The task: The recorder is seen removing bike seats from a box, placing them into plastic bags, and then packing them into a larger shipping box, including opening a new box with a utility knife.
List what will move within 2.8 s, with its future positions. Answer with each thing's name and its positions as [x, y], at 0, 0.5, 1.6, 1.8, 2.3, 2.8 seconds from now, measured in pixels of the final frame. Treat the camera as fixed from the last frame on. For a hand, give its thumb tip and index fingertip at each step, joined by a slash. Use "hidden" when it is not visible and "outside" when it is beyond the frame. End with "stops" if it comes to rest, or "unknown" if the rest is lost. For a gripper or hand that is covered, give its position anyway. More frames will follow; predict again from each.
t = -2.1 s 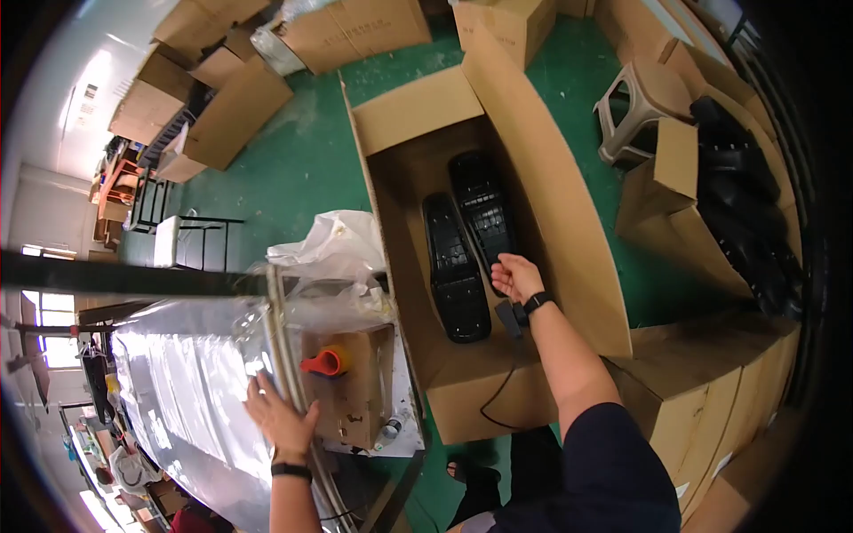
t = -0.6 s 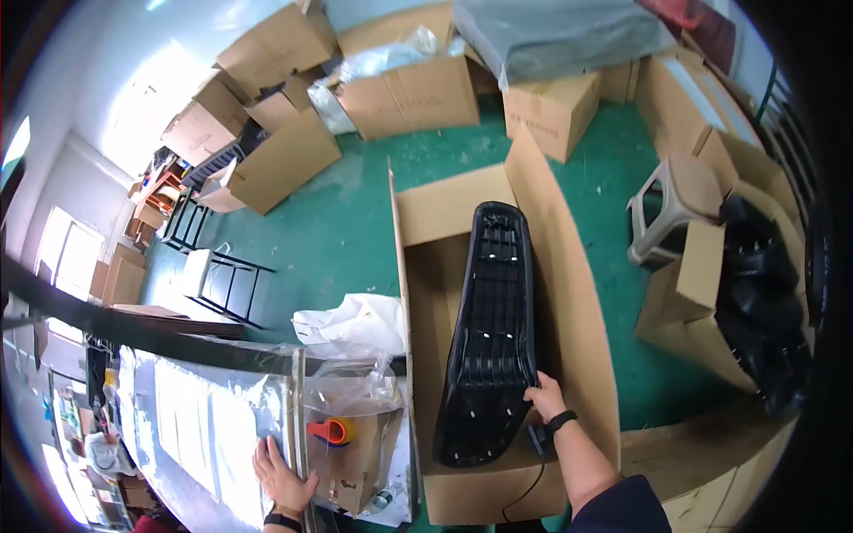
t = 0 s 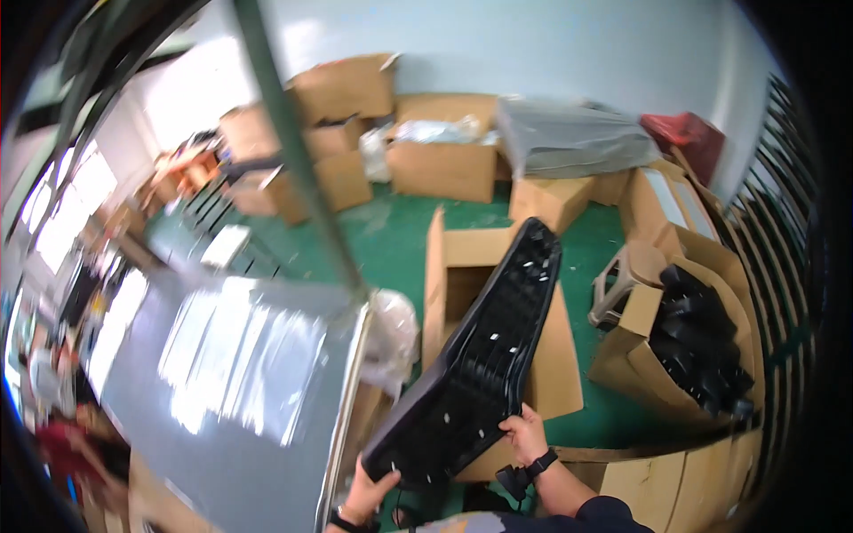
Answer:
black MACFOX bike seat: [473, 362] [326, 476] [216, 460] [204, 461] [214, 447] [214, 447]
left hand: [400, 476]/[376, 446] [237, 520]/[242, 500] outside/[200, 514] [239, 524]/[213, 505] [269, 514]/[252, 505] [288, 523]/[270, 511]
right hand: [505, 422]/[504, 407] [380, 494]/[375, 497] [261, 475]/[259, 477] [314, 484]/[316, 483] [330, 473]/[327, 474] [326, 465]/[328, 467]

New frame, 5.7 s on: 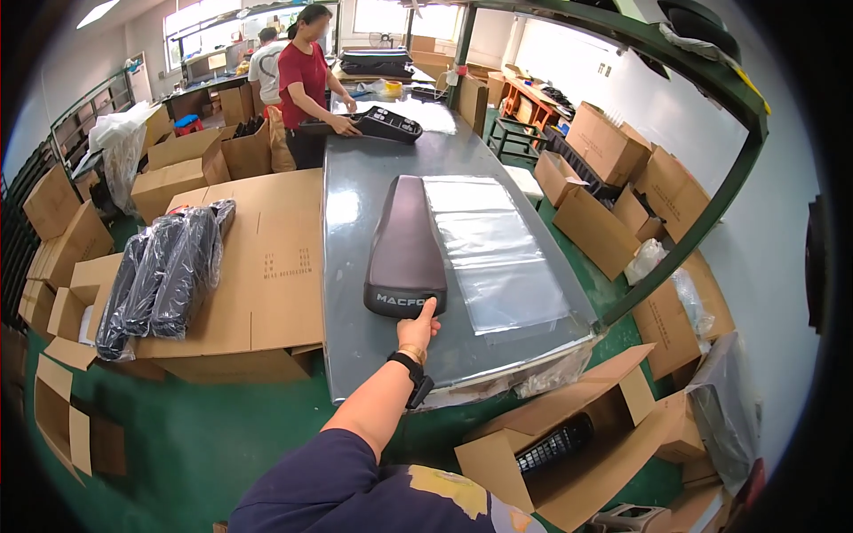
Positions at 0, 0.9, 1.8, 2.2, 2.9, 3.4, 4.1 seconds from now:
black MACFOX bike seat: [405, 249] [411, 250] [323, 264] [389, 325] [518, 381] [574, 401] [555, 410]
left hand: [437, 299]/[438, 317] [433, 371]/[425, 378] [283, 337]/[284, 314] [281, 351]/[306, 329] [492, 299]/[491, 300] [499, 319]/[495, 320] [507, 309]/[499, 311]

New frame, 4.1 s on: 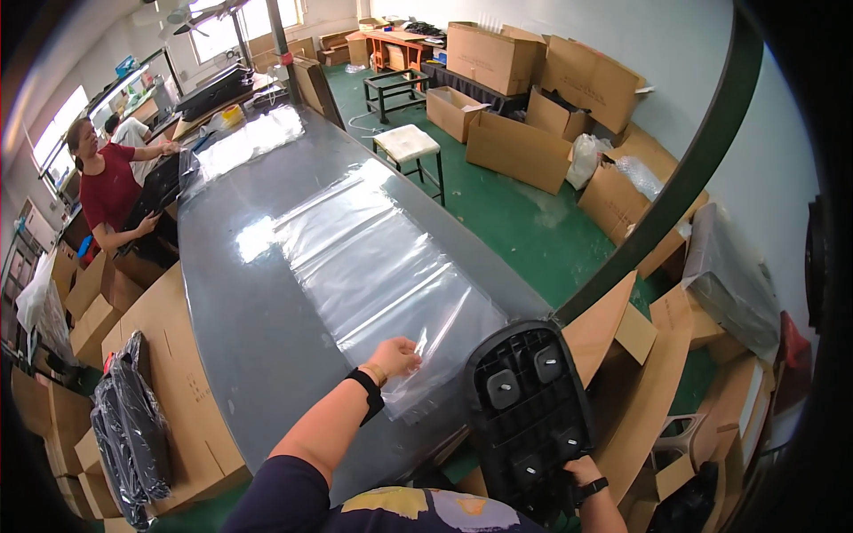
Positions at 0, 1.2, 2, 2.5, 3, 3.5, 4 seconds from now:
black MACFOX bike seat: [533, 433] [384, 404] [310, 429] stops
clear plastic bag: [380, 293] [176, 380] [237, 428] [258, 435] [241, 353] [259, 359] [265, 380]
left hand: [424, 353]/[416, 358] [220, 428]/[221, 425] [245, 428]/[247, 424] [216, 426]/[223, 436] [223, 413]/[227, 418] [263, 407]/[269, 418] [293, 426]/[313, 450]
right hand: [560, 467]/[560, 436] [398, 384]/[406, 377] [265, 407]/[278, 399] [244, 406]/[212, 391] [214, 313]/[221, 317] [306, 357]/[330, 349] [301, 343]/[307, 334]

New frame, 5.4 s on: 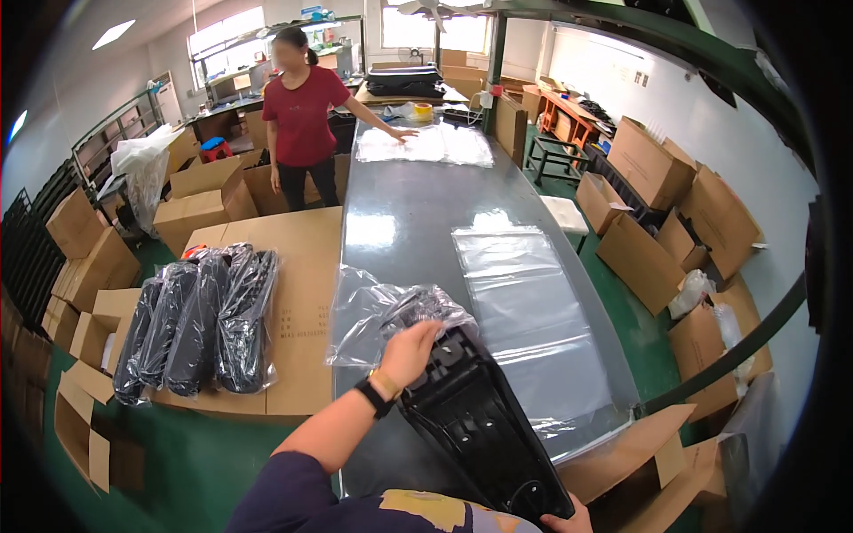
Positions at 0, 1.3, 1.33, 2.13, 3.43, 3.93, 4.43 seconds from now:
black MACFOX bike seat: [477, 420] [460, 416] [462, 419] [316, 397] [237, 309] [246, 306] [246, 306]
clear plastic bag: [393, 317] [455, 395] [457, 395] [327, 376] [237, 299] [251, 301] [251, 301]
left hand: [441, 337]/[446, 331] [516, 529]/[537, 515] [510, 524]/[531, 505] [303, 493]/[261, 453] [221, 353]/[226, 345] [252, 409]/[257, 412] [348, 513]/[360, 516]
right hand: [548, 514]/[556, 494] [503, 512]/[506, 496] [501, 512]/[506, 493] [413, 455]/[400, 447] [299, 443]/[304, 435] [417, 505]/[420, 502] outside

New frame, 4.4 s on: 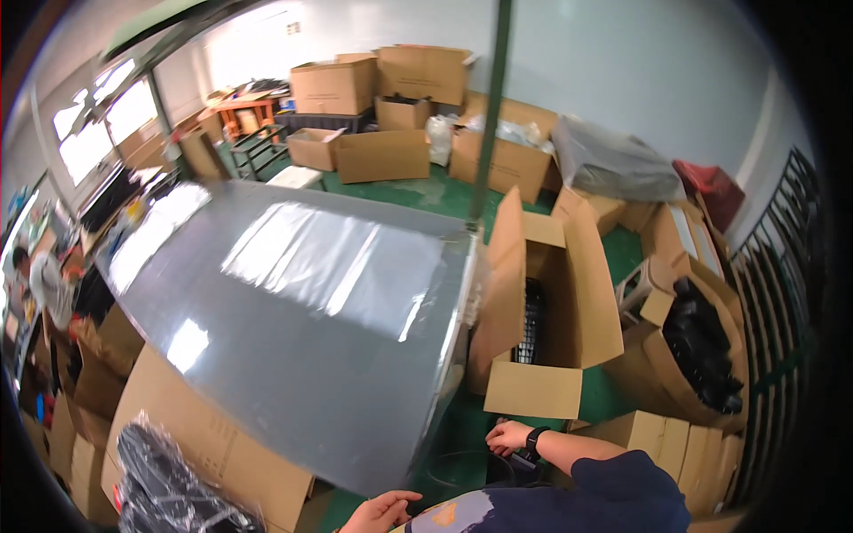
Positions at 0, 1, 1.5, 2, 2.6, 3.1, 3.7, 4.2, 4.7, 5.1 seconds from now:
black MACFOX bike seat: [530, 322] [530, 322] [523, 313] [546, 294] [591, 344] [489, 378] [319, 421] [315, 406] stops
left hand: [409, 508]/[418, 500] [437, 310]/[419, 273] [428, 316]/[410, 280] [452, 314]/[439, 273] [534, 347]/[513, 339] [411, 395]/[423, 382] [351, 478]/[326, 454] [342, 463]/[315, 440] [375, 471]/[356, 461] [467, 475]/[457, 477]
right hand: [486, 442]/[484, 441] [521, 377]/[516, 380] [523, 359]/[521, 365] [541, 330]/[542, 341] [638, 430]/[633, 435] [630, 404]/[623, 384] [502, 407]/[483, 401] [527, 418]/[514, 414] [518, 413]/[505, 412] [547, 379]/[536, 381]

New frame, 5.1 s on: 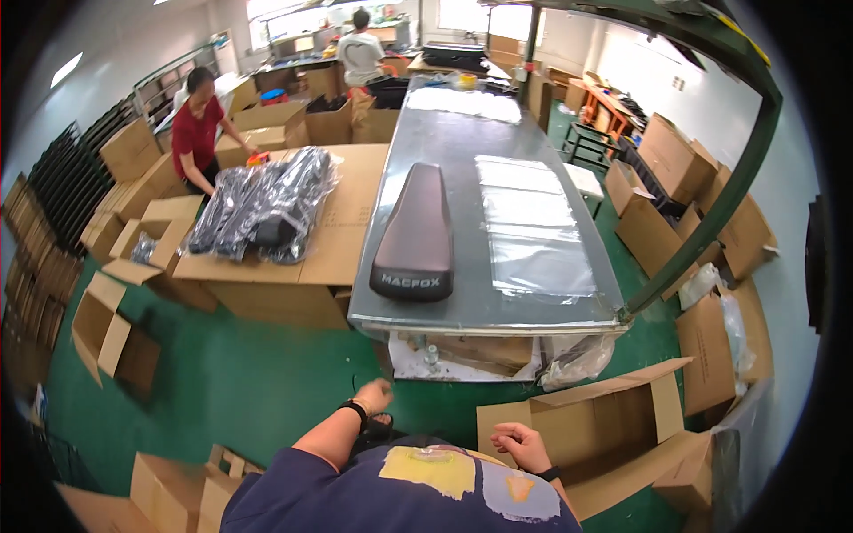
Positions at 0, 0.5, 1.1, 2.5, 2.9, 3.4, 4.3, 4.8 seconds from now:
black MACFOX bike seat: [416, 235] [416, 235] [416, 235] [425, 259] [499, 333] [590, 396] [572, 399] [558, 358]
clear plastic bag: [530, 224] [530, 224] [530, 224] [530, 224] [530, 224] [525, 242] [527, 250] [527, 229]
left hand: [392, 404]/[389, 397] [372, 451]/[368, 453] [393, 442]/[389, 441] [331, 239]/[354, 229] [443, 211]/[457, 222] [531, 306]/[527, 301] [531, 287]/[528, 284] [500, 222]/[503, 228]
right hand: [502, 438]/[498, 429] [524, 453]/[519, 446] [679, 506]/[700, 470] [511, 234]/[522, 198] [531, 346]/[534, 330] [605, 412]/[595, 410] [589, 415]/[587, 411] [584, 373]/[582, 367]

